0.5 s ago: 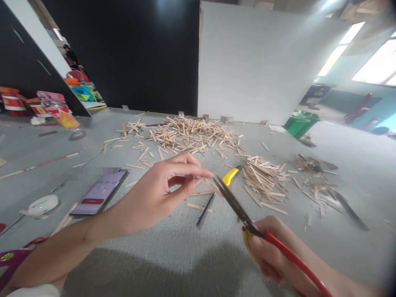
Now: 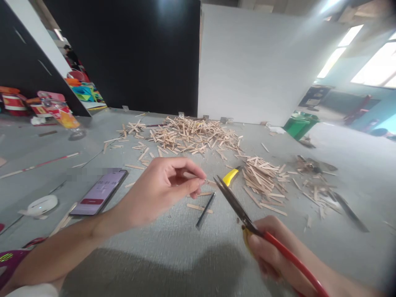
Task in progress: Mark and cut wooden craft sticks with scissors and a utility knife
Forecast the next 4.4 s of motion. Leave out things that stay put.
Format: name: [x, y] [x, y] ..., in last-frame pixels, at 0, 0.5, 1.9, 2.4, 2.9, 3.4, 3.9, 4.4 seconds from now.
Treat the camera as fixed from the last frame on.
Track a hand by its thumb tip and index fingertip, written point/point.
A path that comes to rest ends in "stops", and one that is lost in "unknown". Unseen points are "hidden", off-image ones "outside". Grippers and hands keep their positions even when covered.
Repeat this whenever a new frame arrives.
scissors with red and yellow handles: [254, 231] [256, 233] [251, 237] [249, 235] [255, 238] [251, 239] [248, 238] [246, 240]
wooden craft stick: [207, 181] [193, 154] [208, 177] [210, 177] [210, 180] [206, 176] stops
left hand: [205, 178]/[204, 182] [200, 166]/[200, 174] [209, 192]/[212, 187] [206, 195]/[212, 187] [204, 199]/[211, 190] [208, 192]/[207, 189] [210, 194]/[210, 189] [211, 192]/[215, 191]
right hand: [244, 235]/[253, 246] [248, 239]/[255, 251] [241, 242]/[249, 256] [240, 238]/[270, 267] [246, 237]/[278, 288] [251, 253]/[251, 259] [238, 242]/[250, 262] [234, 247]/[250, 264]

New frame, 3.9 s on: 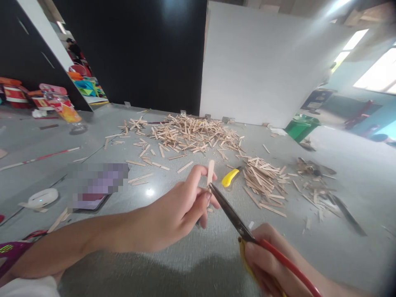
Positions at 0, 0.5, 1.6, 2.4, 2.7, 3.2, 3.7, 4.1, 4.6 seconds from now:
left hand: [213, 192]/[212, 187] [214, 191]/[218, 189] [211, 193]/[219, 188] [212, 184]/[214, 187] [212, 186]/[214, 188] [215, 191]/[216, 189] [211, 189]/[215, 186] [214, 189]/[216, 190] [215, 198]/[218, 193]
right hand: [238, 241]/[250, 261] [235, 246]/[250, 262] [235, 239]/[258, 268] [243, 237]/[257, 276] [249, 246]/[245, 259] [233, 238]/[248, 264] [234, 241]/[252, 276] [227, 245]/[258, 271] [231, 236]/[259, 274]

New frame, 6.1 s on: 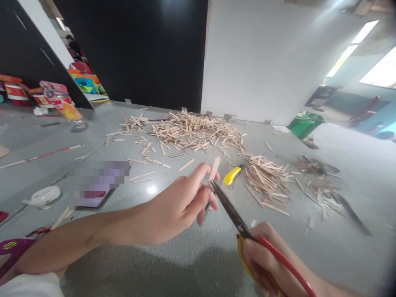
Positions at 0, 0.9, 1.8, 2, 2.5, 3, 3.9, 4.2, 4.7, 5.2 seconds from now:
scissors with red and yellow handles: [247, 234] [248, 233] [248, 235] [248, 234] [247, 234] [248, 232] [246, 231] [246, 231] [246, 227] [242, 221]
left hand: [213, 186]/[218, 187] [216, 191]/[220, 187] [217, 183]/[214, 187] [217, 187]/[214, 190] [216, 189]/[216, 190] [214, 193]/[219, 189] [217, 188]/[209, 193] [215, 188]/[210, 194] [209, 188]/[214, 190] [205, 183]/[214, 183]
right hand: [240, 235]/[253, 263] [237, 234]/[265, 281] [242, 237]/[261, 283] [238, 236]/[261, 283] [233, 236]/[261, 278] [237, 229]/[264, 277] [233, 234]/[257, 274] [232, 233]/[261, 276] [234, 226]/[265, 274] [236, 218]/[257, 256]

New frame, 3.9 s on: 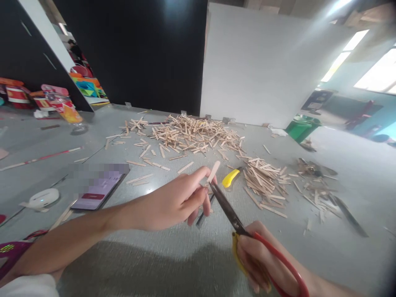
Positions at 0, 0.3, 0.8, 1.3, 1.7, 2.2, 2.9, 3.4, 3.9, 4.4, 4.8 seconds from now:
scissors with red and yellow handles: [243, 232] [243, 232] [243, 228] [240, 222] [238, 208] [232, 204] [245, 234] [246, 236] [245, 237] [243, 232] [244, 230]
left hand: [214, 190]/[207, 195] [213, 189]/[209, 195] [208, 190]/[212, 191] [203, 185]/[212, 184] [204, 176]/[207, 183] [207, 176]/[205, 189] [212, 185]/[212, 185] stops
right hand: [231, 235]/[255, 275] [230, 234]/[258, 277] [231, 227]/[263, 274] [233, 219]/[254, 257] [238, 201]/[246, 240] [229, 201]/[236, 228] [246, 239]/[252, 261] [240, 239]/[254, 268] [233, 237]/[260, 285] [236, 236]/[253, 269] [244, 237]/[248, 254]

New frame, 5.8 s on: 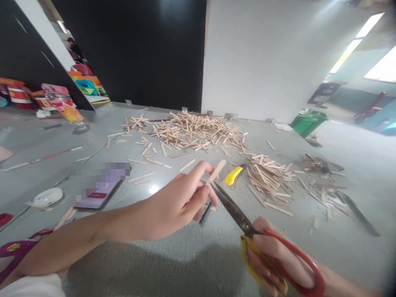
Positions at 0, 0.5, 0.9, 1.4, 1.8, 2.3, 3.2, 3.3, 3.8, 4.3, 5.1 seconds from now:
scissors with red and yellow handles: [251, 233] [253, 232] [254, 231] [252, 227] [254, 224] [251, 229] [250, 223] [248, 220] [251, 220] [251, 232] [251, 234]
wooden craft stick: [215, 173] [217, 175] [217, 175] [217, 173] [213, 172] [214, 172] [215, 172] [215, 171] [212, 164] [211, 171] [213, 175]
left hand: [216, 188]/[215, 186] [216, 188]/[217, 186] [216, 189]/[217, 189] [212, 188]/[217, 185] [214, 183]/[213, 183] [215, 185]/[215, 184] [211, 184]/[215, 184] [211, 182]/[214, 183] [207, 163]/[211, 175] [216, 181]/[212, 184] [215, 190]/[221, 180]
right hand: [245, 233]/[269, 275] [246, 232]/[270, 277] [245, 230]/[271, 273] [243, 227]/[271, 267] [253, 223]/[271, 270] [253, 230]/[265, 270] [242, 219]/[275, 268] [241, 215]/[273, 261] [252, 220]/[258, 255] [258, 242]/[253, 251] [241, 235]/[273, 280]

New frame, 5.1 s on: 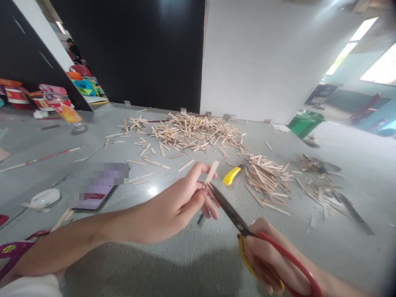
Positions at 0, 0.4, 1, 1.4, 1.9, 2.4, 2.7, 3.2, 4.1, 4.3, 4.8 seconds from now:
scissors with red and yellow handles: [248, 233] [246, 234] [246, 235] [246, 234] [246, 235] [246, 236] [244, 235] [244, 235] [249, 232] [246, 231] [242, 199]
left hand: [212, 190]/[218, 180] [212, 188]/[217, 179] [212, 190]/[218, 179] [211, 186]/[217, 178] [212, 182]/[210, 183] [214, 188]/[212, 187] [213, 186]/[211, 188] [213, 184]/[212, 188] [212, 189]/[217, 185] [210, 181]/[216, 181] [210, 175]/[199, 188]
right hand: [238, 234]/[269, 278] [236, 236]/[258, 263] [235, 234]/[257, 268] [235, 233]/[272, 287] [249, 243]/[250, 260] [232, 237]/[262, 284] [230, 238]/[261, 285] [236, 238]/[248, 260] [239, 225]/[270, 279] [239, 226]/[266, 282] [228, 197]/[248, 211]

